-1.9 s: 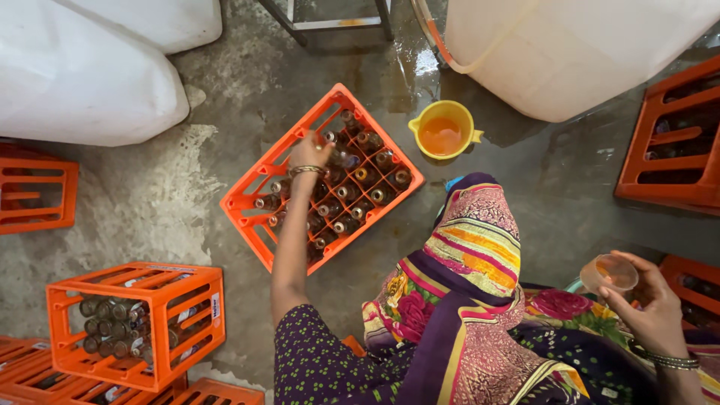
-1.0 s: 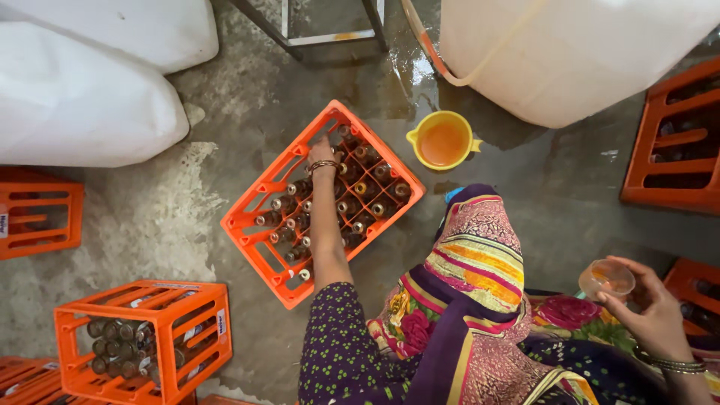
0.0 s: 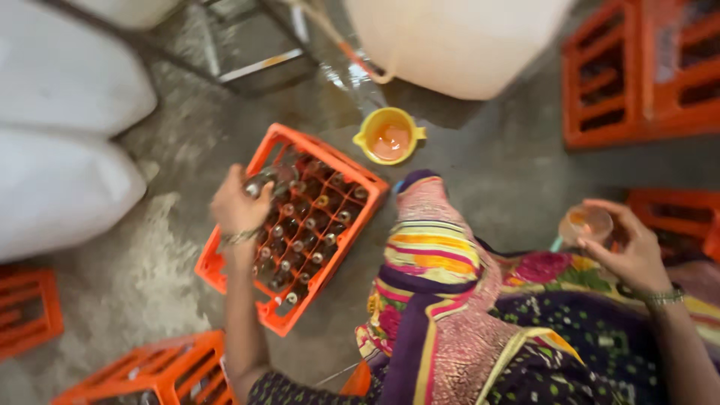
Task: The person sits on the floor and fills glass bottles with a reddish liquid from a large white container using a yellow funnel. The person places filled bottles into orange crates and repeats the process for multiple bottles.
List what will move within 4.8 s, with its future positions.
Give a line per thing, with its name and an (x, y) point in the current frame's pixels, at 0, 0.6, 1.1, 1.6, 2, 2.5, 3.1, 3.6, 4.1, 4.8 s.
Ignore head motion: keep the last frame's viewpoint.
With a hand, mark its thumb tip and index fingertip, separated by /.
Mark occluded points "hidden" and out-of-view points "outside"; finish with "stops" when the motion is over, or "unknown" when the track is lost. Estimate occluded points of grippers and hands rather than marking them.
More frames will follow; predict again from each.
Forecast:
small clear plastic cup: (585, 226) (629, 221) (630, 221) outside outside outside outside outside outside outside
greenish glass bottle: (269, 182) (487, 133) (490, 139) (493, 145) stops
left hand: (273, 182)/(247, 175) (479, 137)/(484, 109) (459, 144)/(463, 119) (463, 149)/(450, 120) (666, 280)/(681, 236) (576, 285)/(573, 263) (550, 194)/(550, 187) outside (679, 247)/(713, 235) (659, 240)/(672, 233)
right hand: (583, 243)/(592, 204) (617, 239)/(643, 194) (619, 242)/(641, 195) (716, 233)/outside outside outside outside outside outside outside

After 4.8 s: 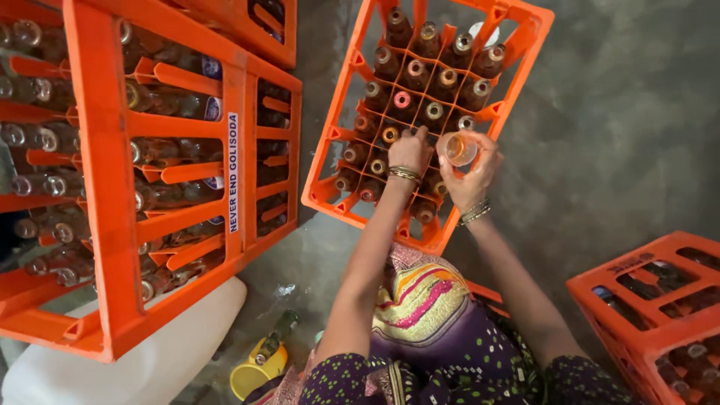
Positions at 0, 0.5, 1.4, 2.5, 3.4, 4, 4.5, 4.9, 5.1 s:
small clear plastic cup: (457, 150) (455, 140) (409, 60) (236, 404) outside stops
glass bottle of orange liquid: (421, 139) (406, 146) (318, 258) outside outside outside outside stops
left hand: (430, 145)/(424, 132) (407, 132)/(389, 122) (385, 124)/(349, 87) outside outside outside outside outside outside
right hand: (443, 155)/(470, 137) (441, 147)/(467, 126) (422, 59)/(412, 47) outside/(216, 397) outside stops

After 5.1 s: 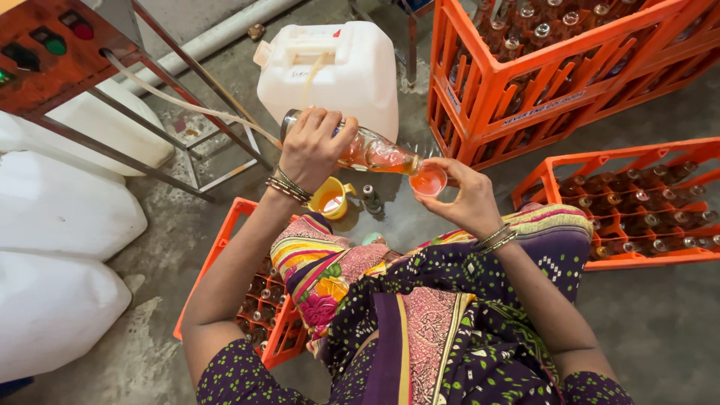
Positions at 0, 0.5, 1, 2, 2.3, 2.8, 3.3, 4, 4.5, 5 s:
small clear plastic cup: (429, 180) (428, 181) (429, 181) (431, 193) (430, 195) (432, 194) (436, 193) (439, 187) (443, 180) (442, 175)
glass bottle of orange liquid: (356, 146) (359, 145) (368, 161) (363, 189) (361, 184) (362, 183) (366, 181) (366, 177) (372, 176) (365, 165)
left hand: (338, 138)/(349, 120) (347, 137)/(354, 119) (363, 168)/(360, 136) (348, 214)/(360, 181) (344, 208)/(358, 177) (343, 207)/(356, 177) (344, 205)/(357, 175) (349, 203)/(365, 167) (359, 207)/(371, 173) (360, 196)/(361, 159)
right hand: (420, 196)/(427, 161) (420, 197)/(428, 160) (422, 196)/(430, 160) (422, 208)/(427, 175) (423, 210)/(430, 176) (425, 210)/(433, 177) (428, 208)/(436, 176) (431, 202)/(440, 168) (436, 197)/(440, 162) (434, 192)/(440, 159)

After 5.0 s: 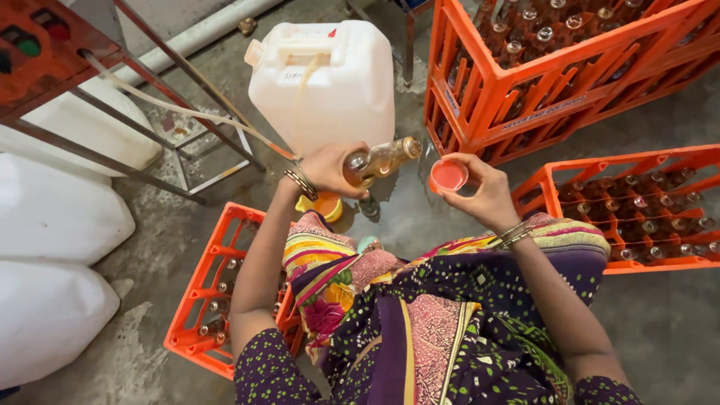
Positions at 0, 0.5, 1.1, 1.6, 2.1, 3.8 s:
small clear plastic cup: (448, 175) (414, 178) (403, 223) (401, 230) hidden (404, 237)
glass bottle of orange liquid: (369, 164) (358, 147) (321, 145) (329, 147) (490, 189) hidden
left hand: (364, 196)/(365, 158) (379, 168)/(359, 136) (348, 155)/(332, 142) (357, 156)/(334, 133) (498, 207)/(498, 177) (380, 233)/(347, 226)
right hand: (440, 192)/(447, 159) (408, 191)/(411, 165) (397, 226)/(399, 210) (397, 233)/(396, 211) (557, 199)/(547, 158) (526, 224)/(528, 216)

